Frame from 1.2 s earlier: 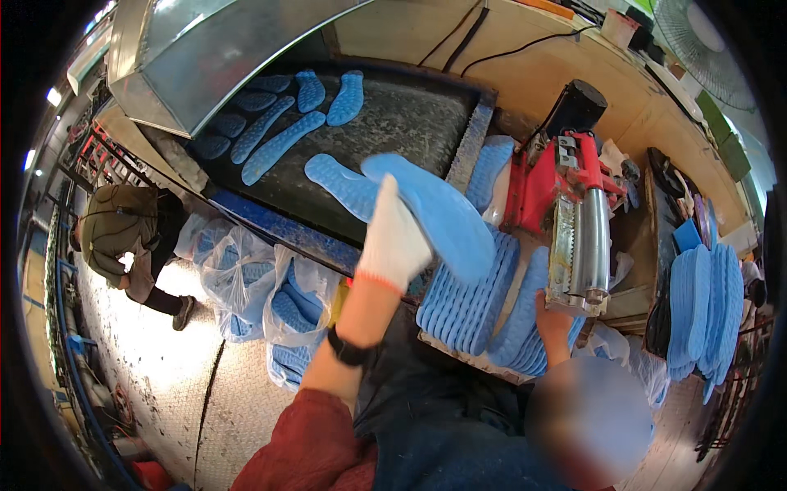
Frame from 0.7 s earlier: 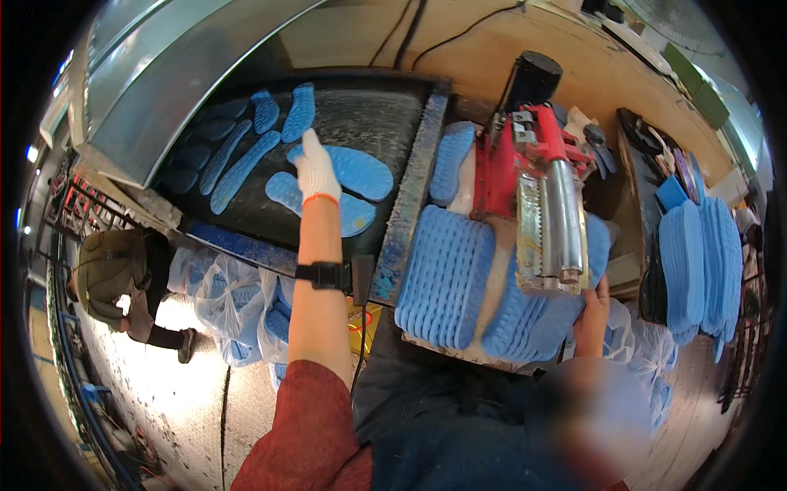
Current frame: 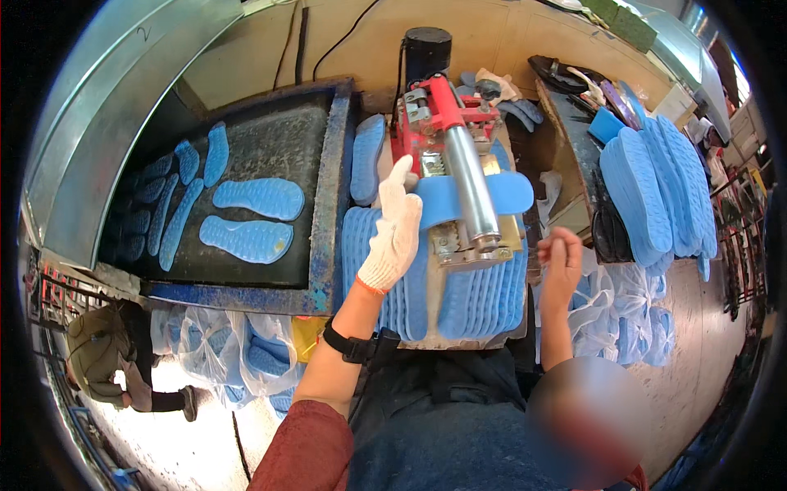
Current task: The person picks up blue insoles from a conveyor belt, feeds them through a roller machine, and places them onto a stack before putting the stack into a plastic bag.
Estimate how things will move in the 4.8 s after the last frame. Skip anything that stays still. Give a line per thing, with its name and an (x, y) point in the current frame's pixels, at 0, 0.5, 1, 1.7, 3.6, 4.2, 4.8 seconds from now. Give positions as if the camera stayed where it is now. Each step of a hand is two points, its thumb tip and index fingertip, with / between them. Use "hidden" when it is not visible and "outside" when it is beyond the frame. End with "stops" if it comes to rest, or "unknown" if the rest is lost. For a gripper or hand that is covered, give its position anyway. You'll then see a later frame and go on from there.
blue insole: (473, 196) (399, 285) (293, 144) (260, 160) stops
blue insole: hidden hidden (466, 278) (490, 182) (262, 126) stops
left hand: (411, 197)/(405, 162) (345, 250)/(379, 241) (231, 150)/(245, 145) (411, 124)/(418, 98) (417, 219)/(388, 187) (395, 215)/(379, 199) (478, 283)/(455, 252)
right hand: (554, 241)/(549, 232) (425, 285)/(439, 248) (466, 263)/(475, 242) (521, 204)/(520, 175) (446, 267)/(454, 239) (392, 273)/(407, 246) (500, 260)/(524, 243)

